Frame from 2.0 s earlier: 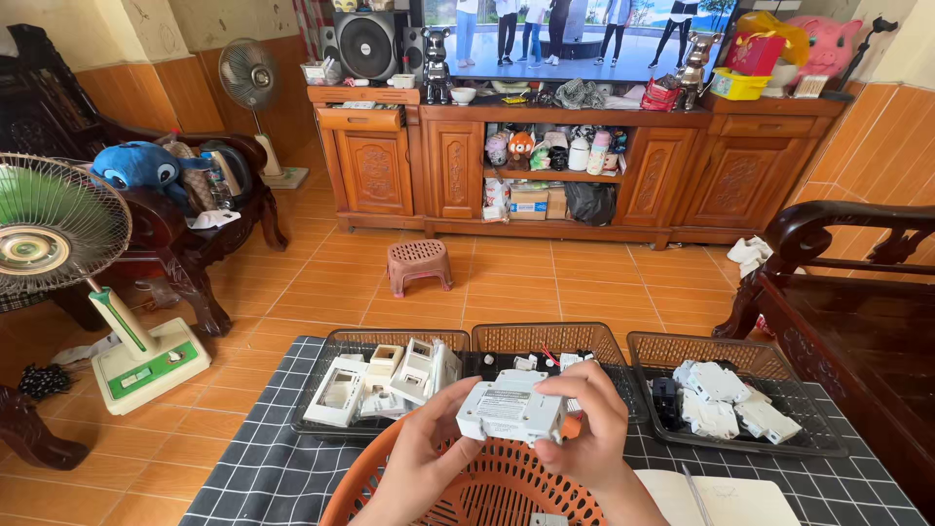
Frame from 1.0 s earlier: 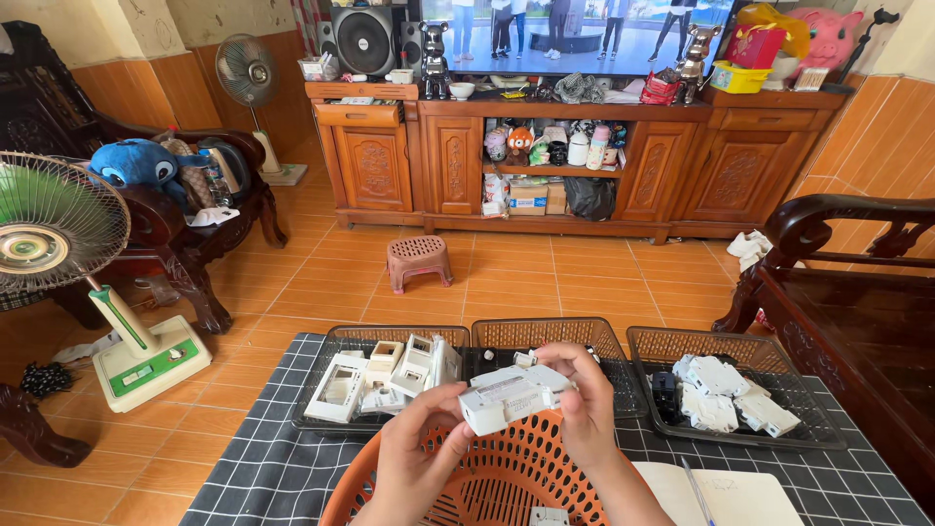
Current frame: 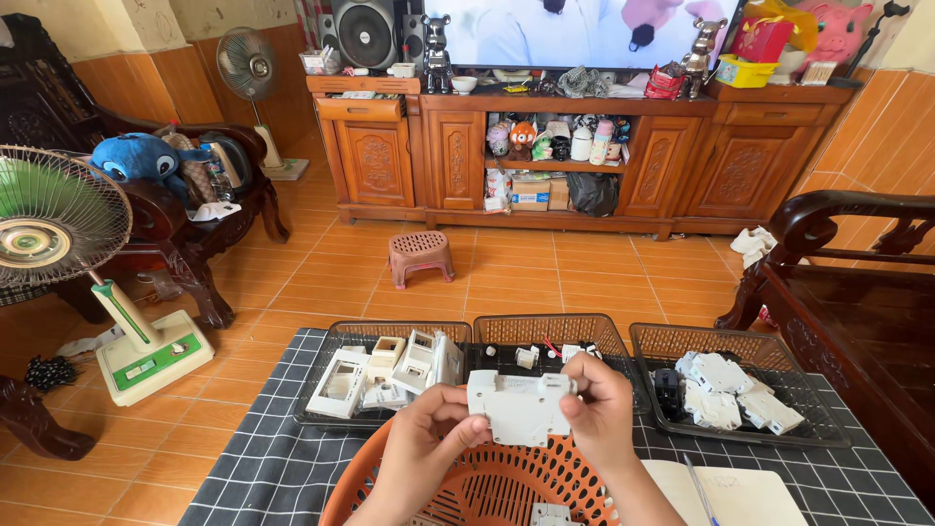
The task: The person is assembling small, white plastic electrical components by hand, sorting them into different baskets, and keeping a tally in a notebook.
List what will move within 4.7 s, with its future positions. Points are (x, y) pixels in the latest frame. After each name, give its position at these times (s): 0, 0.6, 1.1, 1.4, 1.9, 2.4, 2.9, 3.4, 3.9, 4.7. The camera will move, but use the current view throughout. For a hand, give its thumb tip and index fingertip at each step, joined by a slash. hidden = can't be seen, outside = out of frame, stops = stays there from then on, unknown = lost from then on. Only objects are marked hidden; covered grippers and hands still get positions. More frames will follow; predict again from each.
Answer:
white circuit breaker: (520, 405) (515, 408) (482, 388) (482, 389) (476, 401) (475, 420) (474, 436) (472, 444) (473, 443) (484, 464)
left hand: (484, 422)/(481, 409) (474, 413)/(486, 394) (444, 393)/(440, 371) (444, 396)/(434, 378) (450, 402)/(437, 377) (448, 389)/(438, 385) (452, 386)/(446, 392) (461, 395)/(453, 396) (459, 396)/(453, 397) (470, 415)/(467, 410)
right hand: (564, 401)/(566, 404) (545, 439)/(565, 416) (504, 442)/(514, 357) (502, 443)/(508, 351) (482, 466)/(491, 350) (470, 483)/(478, 381) (476, 490)/(486, 408) (474, 506)/(502, 429) (486, 469)/(485, 412) (502, 513)/(479, 433)

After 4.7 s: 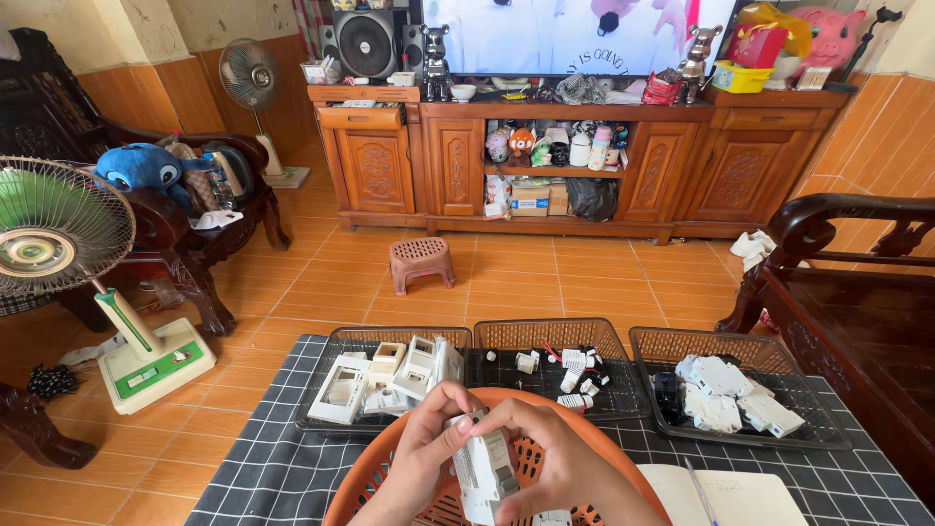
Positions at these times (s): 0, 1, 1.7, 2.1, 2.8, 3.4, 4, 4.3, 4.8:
white circuit breaker: (484, 468) (478, 471) (471, 466) (470, 462) (471, 468) (471, 468) (465, 457) (491, 444) (531, 446)
left hand: (469, 419)/(467, 414) (470, 422)/(465, 417) (458, 414)/(459, 409) (455, 413)/(455, 409) (462, 417)/(464, 410) (461, 417)/(462, 412) (452, 408)/(454, 403) (460, 431)/(475, 390) (533, 507)/(504, 418)
right hand: (501, 516)/(478, 437) (490, 486)/(478, 442) (477, 515)/(479, 450) (462, 502)/(486, 464) (478, 486)/(463, 435) (476, 462)/(467, 436) (464, 489)/(485, 472) (519, 445)/(528, 421) (562, 401)/(544, 395)

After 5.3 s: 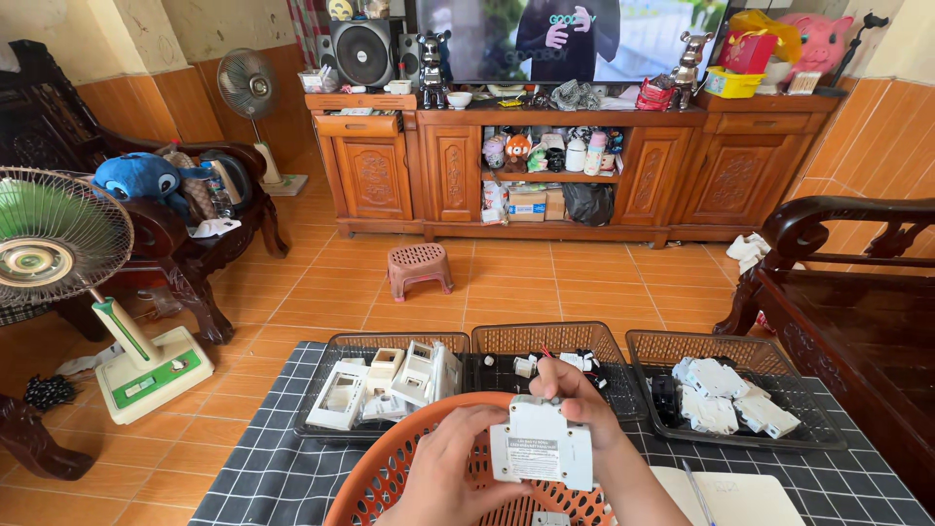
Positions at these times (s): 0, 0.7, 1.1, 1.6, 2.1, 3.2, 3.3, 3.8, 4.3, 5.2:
white circuit breaker: (539, 444) (497, 439) (539, 414) (542, 432) (546, 434) (527, 428) (517, 439) (529, 434) (569, 491) (498, 430)
left hand: (535, 493)/(506, 417) (539, 479)/(510, 420) (520, 455)/(483, 390) (520, 494)/(492, 404) (523, 497)/(496, 407) (494, 486)/(481, 405) (470, 471)/(475, 428) (503, 495)/(486, 415) (521, 486)/(522, 476) (494, 467)/(481, 394)
right hand: (562, 406)/(555, 397) (504, 452)/(456, 388) (580, 395)/(488, 358) (591, 403)/(487, 366) (606, 420)/(492, 383) (580, 427)/(480, 414) (577, 428)/(480, 414) (595, 443)/(487, 415) (643, 514)/(520, 448) (495, 499)/(488, 382)

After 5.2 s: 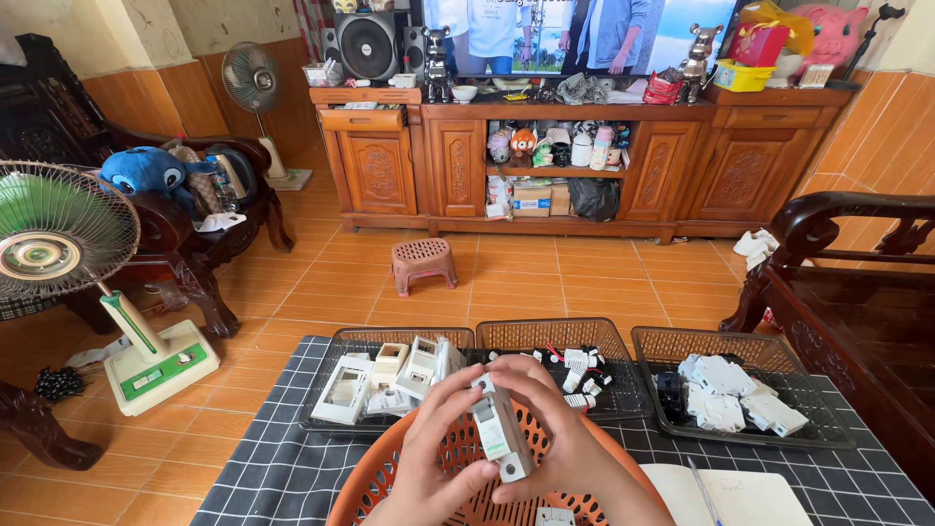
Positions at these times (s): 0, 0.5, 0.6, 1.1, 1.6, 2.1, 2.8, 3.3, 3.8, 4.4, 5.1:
white circuit breaker: (500, 428) (493, 436) (492, 434) (493, 435) (492, 435) (494, 433) (487, 440) (499, 404) (529, 379) (709, 376) (738, 411)
blue ballpoint pen: (704, 494) (704, 494) (704, 494) (704, 494) (704, 494) (704, 494) (704, 494) (704, 494) (704, 494) (704, 494) (727, 520)
left hand: (495, 465)/(482, 391) (500, 462)/(484, 394) (498, 463)/(484, 398) (501, 460)/(485, 414) (500, 465)/(485, 416) (501, 462)/(487, 432) (469, 420)/(473, 418) (489, 409)/(486, 372) (436, 419)/(455, 385) stops
right hand: (496, 497)/(489, 379) (480, 495)/(476, 390) (479, 493)/(475, 391) (478, 489)/(470, 398) (478, 489)/(472, 400) (477, 489)/(469, 401) (470, 493)/(460, 398) (483, 444)/(477, 360) (511, 367)/(524, 340) (690, 378)/(739, 374) outside/(698, 508)

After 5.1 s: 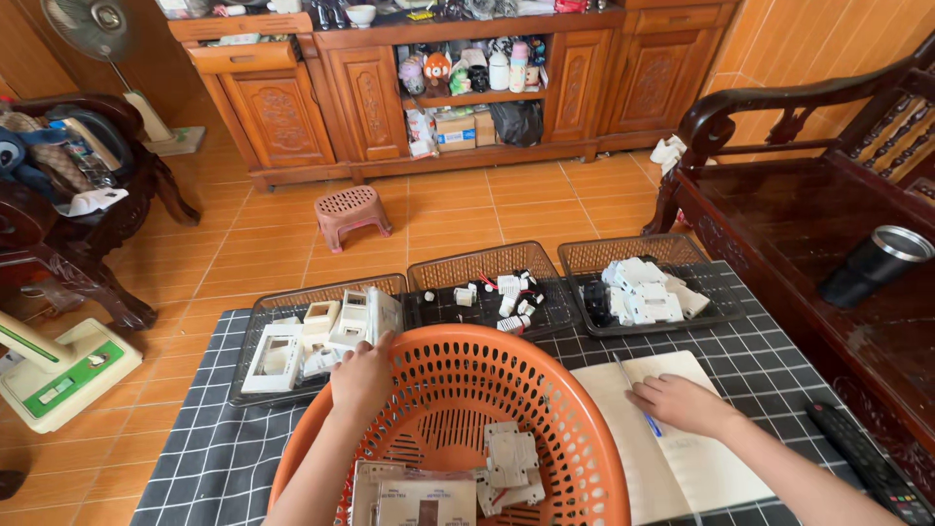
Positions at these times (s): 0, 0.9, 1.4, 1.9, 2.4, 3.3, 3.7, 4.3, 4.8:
white circuit breaker: (510, 453) (510, 453) (510, 453) (510, 453) (503, 463) (492, 411) (483, 372) (439, 324) (453, 321)
blue ballpoint pen: (637, 396) (758, 453) (748, 459) (682, 422) (671, 408) (648, 376) stops
left hand: (374, 367)/(389, 331) (378, 360)/(382, 331) (374, 361)/(381, 330) (378, 362)/(385, 322) (512, 470)/(500, 439) unknown
right hand: (658, 397)/(624, 390) (714, 430)/(724, 454) (711, 440)/(725, 461) (672, 403)/(667, 378) (608, 387)/(612, 336) (431, 380)/(424, 371) (492, 297)/(429, 306) (448, 336)/(453, 279) (433, 331)/(440, 314)

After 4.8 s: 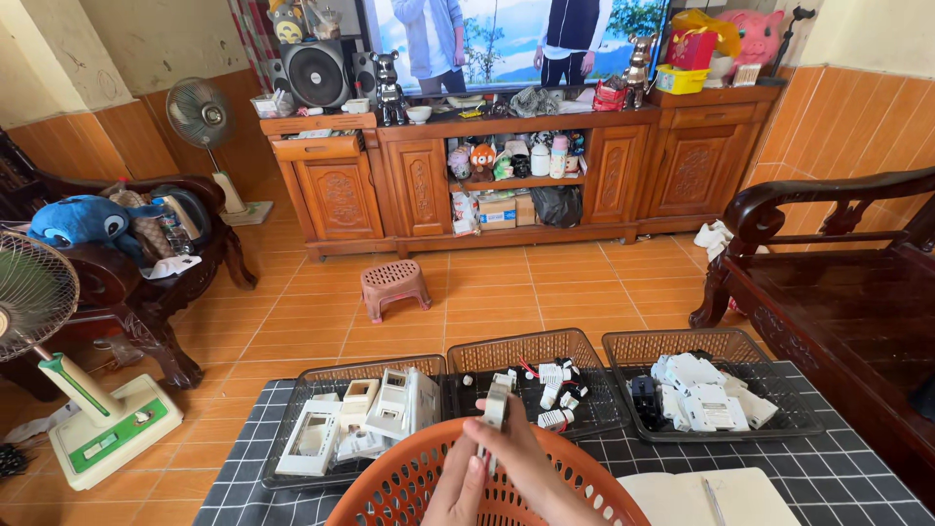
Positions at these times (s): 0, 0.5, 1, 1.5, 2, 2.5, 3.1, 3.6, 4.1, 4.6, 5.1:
white circuit breaker: (492, 421) (475, 460) (472, 470) (472, 467) (475, 454) (470, 461) (468, 462) (468, 463) (469, 465) (473, 465) (485, 457)
left hand: (478, 456)/(488, 420) (495, 492)/(480, 413) (462, 468)/(470, 402) (475, 484)/(474, 396) (488, 499)/(471, 397) (477, 492)/(472, 404) (467, 476)/(470, 409) (476, 475)/(470, 407) (484, 476)/(467, 410) (484, 468)/(470, 411) (504, 487)/(477, 412)
right hand: (469, 425)/(477, 405) (459, 484)/(467, 406) (456, 487)/(461, 417) (462, 493)/(458, 408) (464, 487)/(460, 409) (453, 509)/(448, 419) (449, 505)/(443, 431) (451, 506)/(444, 425) (461, 497)/(438, 437) (463, 507)/(441, 431) (471, 494)/(457, 412)

